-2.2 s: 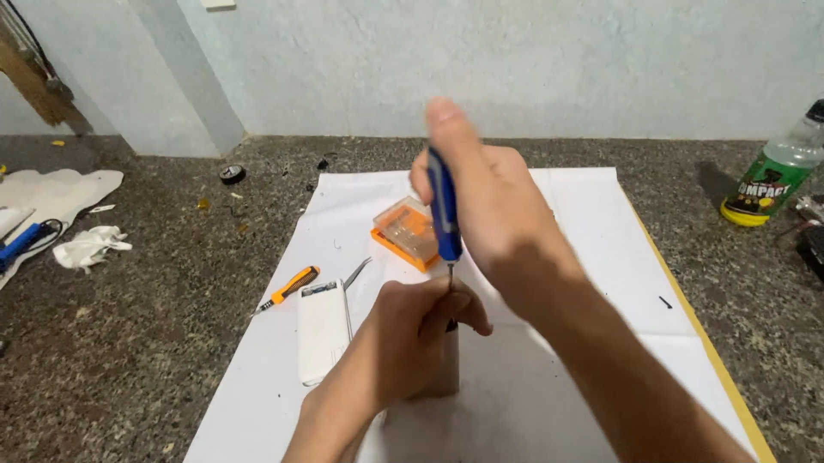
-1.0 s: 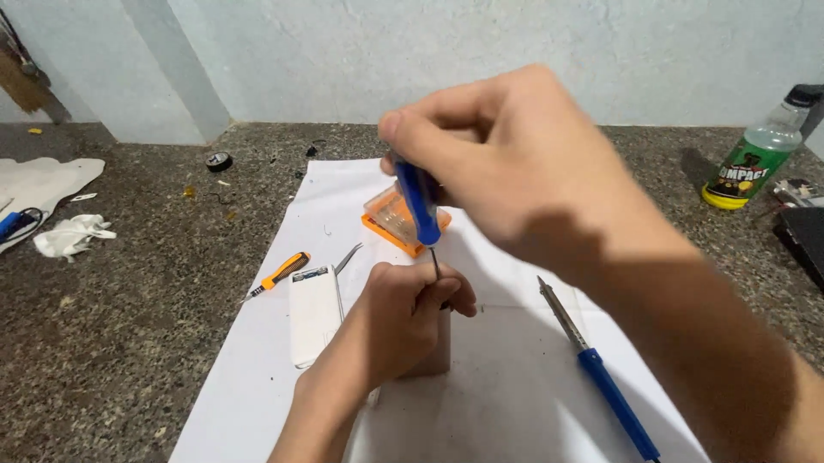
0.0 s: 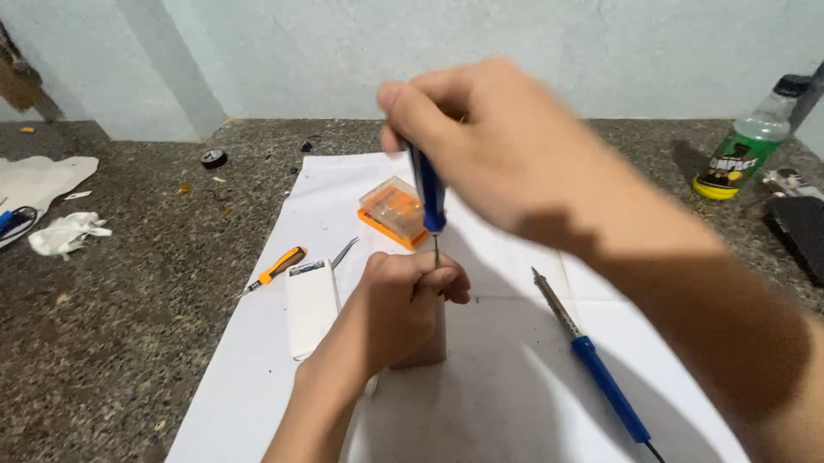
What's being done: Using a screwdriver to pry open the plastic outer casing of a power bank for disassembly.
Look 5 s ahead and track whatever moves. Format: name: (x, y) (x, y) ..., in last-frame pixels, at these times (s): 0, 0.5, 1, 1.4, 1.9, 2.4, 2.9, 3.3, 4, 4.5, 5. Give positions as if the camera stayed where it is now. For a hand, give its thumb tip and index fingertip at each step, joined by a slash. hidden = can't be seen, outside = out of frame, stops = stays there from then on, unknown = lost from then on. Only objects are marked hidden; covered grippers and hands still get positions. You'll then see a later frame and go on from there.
blue and grey screwdriver: (433, 211) (439, 219) (540, 217) (505, 225) (495, 225) (445, 232) (459, 231) (442, 222) (465, 221) (452, 226) (460, 226)
left hand: (436, 283)/(458, 300) (453, 276)/(458, 271) (471, 346)/(474, 296) (474, 348)/(438, 320) (475, 341)/(440, 319) (476, 333)/(451, 321) (492, 303)/(489, 302) (448, 273)/(465, 317) (437, 294)/(458, 320) (436, 298)/(454, 326) (420, 314)/(457, 328)
right hand: (395, 98)/(407, 156) (434, 135)/(407, 187) (622, 62)/(547, 166) (565, 120)/(514, 202) (557, 113)/(504, 196) (460, 98)/(458, 210) (488, 108)/(470, 208) (429, 93)/(429, 162) (438, 98)/(431, 165) (430, 128)/(419, 153) (443, 127)/(438, 139)

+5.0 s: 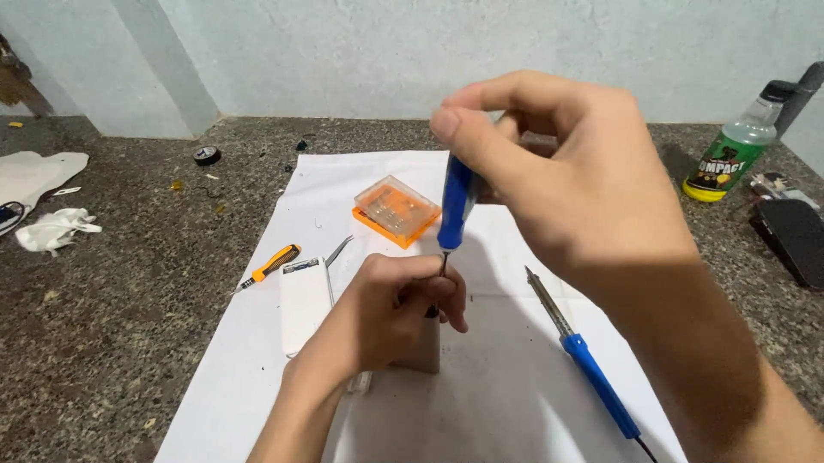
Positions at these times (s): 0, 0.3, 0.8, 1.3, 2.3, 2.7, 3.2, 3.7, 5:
blue and grey screwdriver: (455, 219) (463, 221) (453, 226) (460, 228) (428, 227) (444, 221) (430, 225) (448, 234) (450, 225)
left hand: (413, 309)/(450, 322) (425, 306)/(454, 323) (436, 293)/(460, 318) (440, 291)/(459, 325) (437, 298)/(462, 328) (422, 305)/(466, 317) (450, 287)/(471, 311) (467, 290)/(474, 311) (466, 283)/(476, 300)
right hand: (438, 120)/(433, 132) (475, 110)/(450, 154) (446, 120)/(412, 155) (432, 105)/(419, 156) (404, 114)/(411, 199) (440, 120)/(406, 156) (391, 128)/(390, 173) (417, 118)/(418, 148) (417, 99)/(423, 160)

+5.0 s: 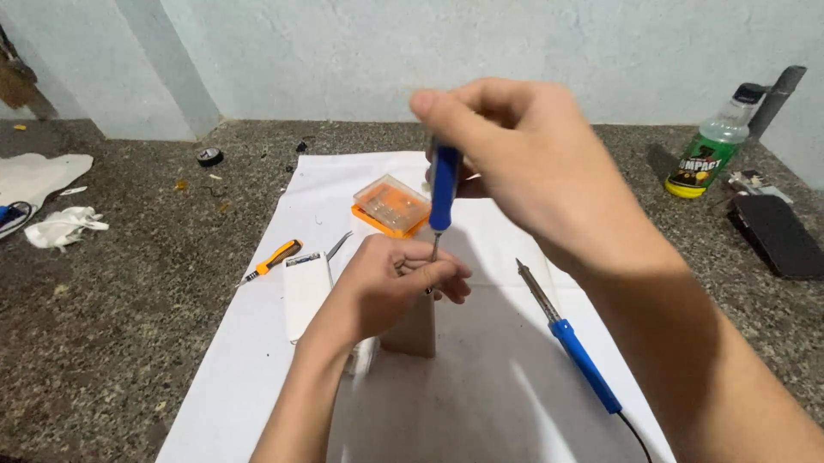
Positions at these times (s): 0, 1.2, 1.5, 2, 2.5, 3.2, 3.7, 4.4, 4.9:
blue and grey screwdriver: (442, 206) (432, 201) (446, 211) (517, 247) (516, 246) (483, 221) (415, 200) (417, 198) (404, 198)
pinkish-grey power bank: (412, 323) (410, 320) (409, 321) (412, 322) (423, 323) (437, 333) (400, 313) (398, 311) (411, 318)
left hand: (458, 266)/(467, 282) (459, 267)/(465, 281) (460, 270)/(469, 277) (448, 317)/(429, 307) (457, 314)/(448, 297) (459, 323)/(461, 308) (422, 298)/(430, 283) (419, 311)/(426, 293) (425, 320)/(438, 287)
right hand: (412, 97)/(417, 150) (410, 111)/(406, 131) (449, 109)/(441, 163) (522, 166)/(574, 233) (516, 161)/(569, 223) (506, 116)/(486, 158) (424, 83)/(421, 157) (423, 115)/(410, 160) (391, 78)/(410, 152)

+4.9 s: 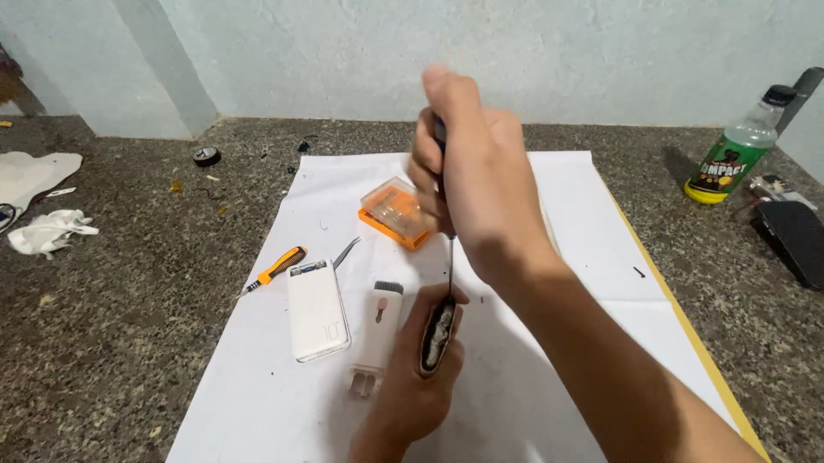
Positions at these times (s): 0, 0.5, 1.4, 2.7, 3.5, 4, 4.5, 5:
blue and grey screwdriver: (447, 212) (428, 213) (427, 201) (426, 217) (444, 213) (447, 206) (414, 226) (433, 213)
pinkish-grey power bank: (436, 338) (427, 334) (423, 330) (430, 330) (419, 327) (407, 326) (425, 330) (424, 328)
left hand: (451, 341)/(466, 304) (443, 341)/(456, 302) (438, 340)/(453, 301) (436, 352)/(452, 321) (432, 356)/(442, 324) (424, 349)/(434, 305) (435, 357)/(448, 322) (435, 359)/(447, 323)
right hand: (437, 70)/(455, 159) (397, 81)/(405, 143) (424, 74)/(417, 167) (371, 113)/(369, 182) (416, 98)/(410, 140) (462, 102)/(454, 132) (371, 137)/(384, 178) (409, 82)/(402, 175)

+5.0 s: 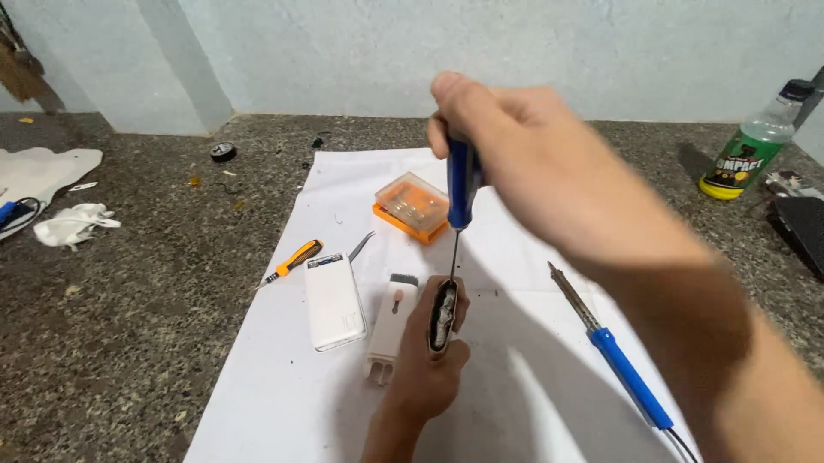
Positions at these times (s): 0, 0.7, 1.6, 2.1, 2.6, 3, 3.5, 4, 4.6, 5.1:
blue and grey screwdriver: (460, 202) (475, 207) (628, 320) (596, 383) (592, 379) (628, 384) (730, 268) (609, 217) (609, 216) (579, 223)
pinkish-grey power bank: (443, 319) (470, 325) (501, 353) (518, 384) (522, 389) (520, 387) (471, 349) (478, 358) (475, 354) (484, 351)
left hand: (453, 349)/(465, 314) (477, 349)/(485, 315) (513, 374)/(504, 315) (525, 397)/(517, 338) (529, 391)/(525, 349) (520, 394)/(525, 341) (503, 346)/(502, 294) (514, 346)/(511, 331) (511, 344)/(513, 336) (513, 339)/(512, 330)
right hand: (439, 75)/(430, 165) (460, 85)/(451, 160) (603, 252)/(625, 300) (533, 357)/(523, 346) (543, 358)/(543, 359) (574, 363)/(574, 356) (775, 208)/(730, 227) (648, 109)/(632, 188) (652, 107)/(633, 181) (589, 118)/(582, 200)

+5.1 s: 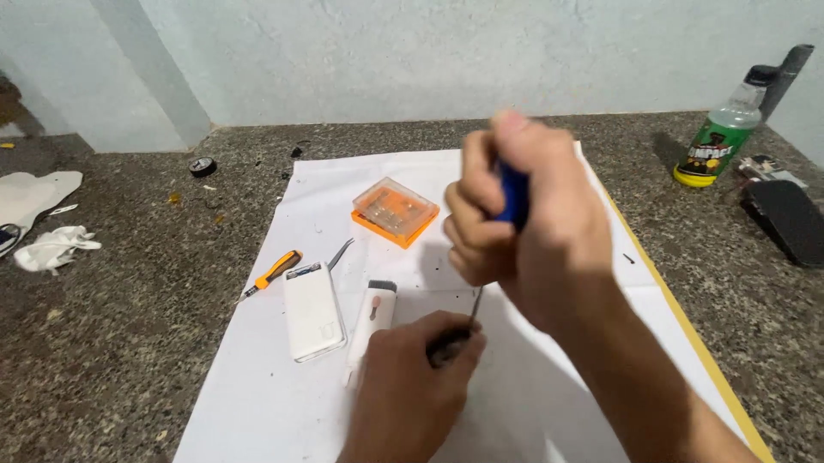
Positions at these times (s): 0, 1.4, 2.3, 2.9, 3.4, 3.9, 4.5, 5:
blue and grey screwdriver: (503, 225) (471, 231) (468, 233) (471, 238) (491, 240) (482, 236) (496, 230) (490, 227)
left hand: (475, 339)/(476, 330) (439, 329)/(462, 334) (442, 331)/(463, 340) (444, 328)/(460, 339) (453, 324)/(461, 340) (442, 325)/(456, 337) (448, 322)/(459, 337) (448, 316)/(462, 333)
right hand: (502, 124)/(506, 203) (468, 131)/(450, 191) (435, 117)/(431, 192) (447, 127)/(441, 197) (489, 117)/(474, 202) (484, 146)/(444, 181) (500, 128)/(476, 178) (496, 130)/(471, 169)

